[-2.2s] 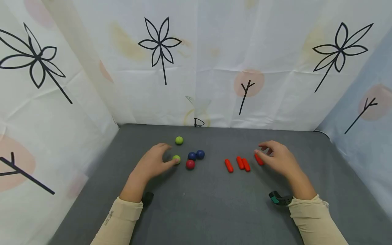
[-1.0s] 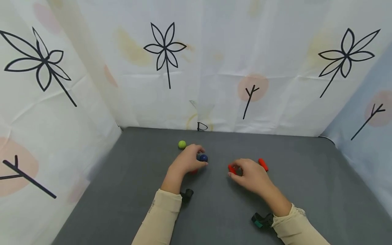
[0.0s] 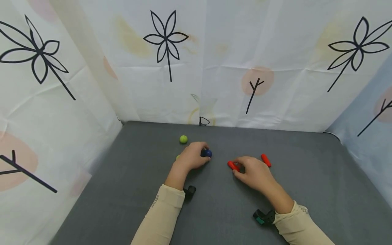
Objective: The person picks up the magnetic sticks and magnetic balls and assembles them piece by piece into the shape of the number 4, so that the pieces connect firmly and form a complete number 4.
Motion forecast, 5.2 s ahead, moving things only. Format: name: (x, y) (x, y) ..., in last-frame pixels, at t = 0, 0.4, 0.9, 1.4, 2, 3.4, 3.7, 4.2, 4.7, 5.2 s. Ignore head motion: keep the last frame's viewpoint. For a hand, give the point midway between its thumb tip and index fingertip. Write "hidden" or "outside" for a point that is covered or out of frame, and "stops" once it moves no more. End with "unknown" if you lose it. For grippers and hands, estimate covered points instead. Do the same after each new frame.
blue magnetic ball: (208, 154) (212, 155) (217, 157) (219, 158) (220, 158) (225, 161) stops
blue magnetic ball: (198, 156) (198, 156) (198, 156) (198, 156) (198, 156) (198, 156) (198, 156) (197, 156) (199, 156) (206, 154)
left hand: (209, 154) (213, 156) (219, 158) (222, 160) (222, 160) (210, 150) (200, 149) (198, 153) (200, 156) (207, 155)

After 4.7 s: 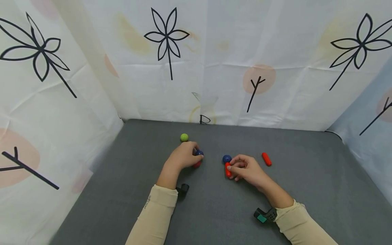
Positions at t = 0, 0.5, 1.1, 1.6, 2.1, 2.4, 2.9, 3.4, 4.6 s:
blue magnetic ball: (199, 154) (206, 152) (220, 171) (222, 179) (224, 180) stops
left hand: (201, 155) (208, 153) (221, 174) (222, 182) (224, 183) (226, 182) (227, 183) (226, 180) (225, 161)
right hand: (229, 168) (229, 168) (228, 167) (228, 167) (228, 167) (228, 168) (228, 168) (228, 168) (246, 150)

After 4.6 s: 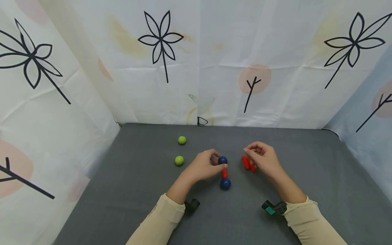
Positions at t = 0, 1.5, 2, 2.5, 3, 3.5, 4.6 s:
red magnetic stick: hidden (264, 157) (263, 157) (247, 161) (236, 171) (233, 176) (232, 178)
right hand: (244, 151) (262, 159) (262, 158) (247, 163) (236, 173) (232, 178) (231, 180)

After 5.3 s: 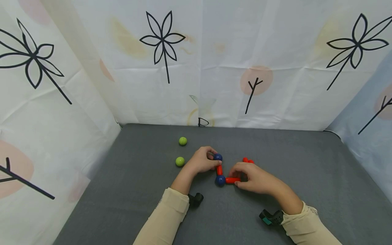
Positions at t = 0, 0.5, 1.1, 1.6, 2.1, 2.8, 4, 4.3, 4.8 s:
blue magnetic ball: (220, 180) (220, 181) (220, 182) (220, 182) (215, 187) stops
red magnetic stick: (233, 180) (233, 181) (232, 181) (232, 181) (233, 181) (231, 184) (229, 189) stops
left hand: (219, 159) (219, 159) (219, 160) (218, 161) (218, 163) (217, 166) (215, 177) stops
right hand: (232, 182) (232, 182) (232, 183) (232, 183) (232, 183) (231, 184) (217, 147) (204, 141) (188, 136)

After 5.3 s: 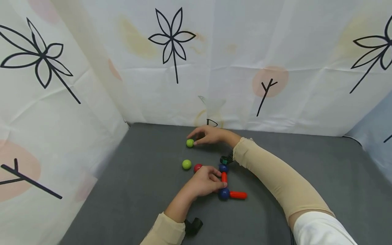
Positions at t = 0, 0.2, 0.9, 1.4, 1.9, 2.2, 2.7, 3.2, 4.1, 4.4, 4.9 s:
green magnetic ball: (190, 143) (191, 144) (217, 141) (247, 174) (251, 194) (252, 197) stops
right hand: (190, 142) (190, 143) (216, 142) (247, 175) (252, 195) (252, 197) (251, 198) (260, 180) (263, 174) stops

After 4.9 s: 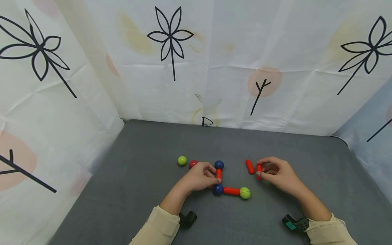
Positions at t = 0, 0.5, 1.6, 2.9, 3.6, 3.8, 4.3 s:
red magnetic stick: (259, 172) (251, 177) (247, 179) stops
left hand: (218, 179) (218, 179) (218, 179) (218, 179) (218, 178) (214, 171) (181, 151)
right hand: (258, 171) (250, 174) (248, 175) (244, 177) stops

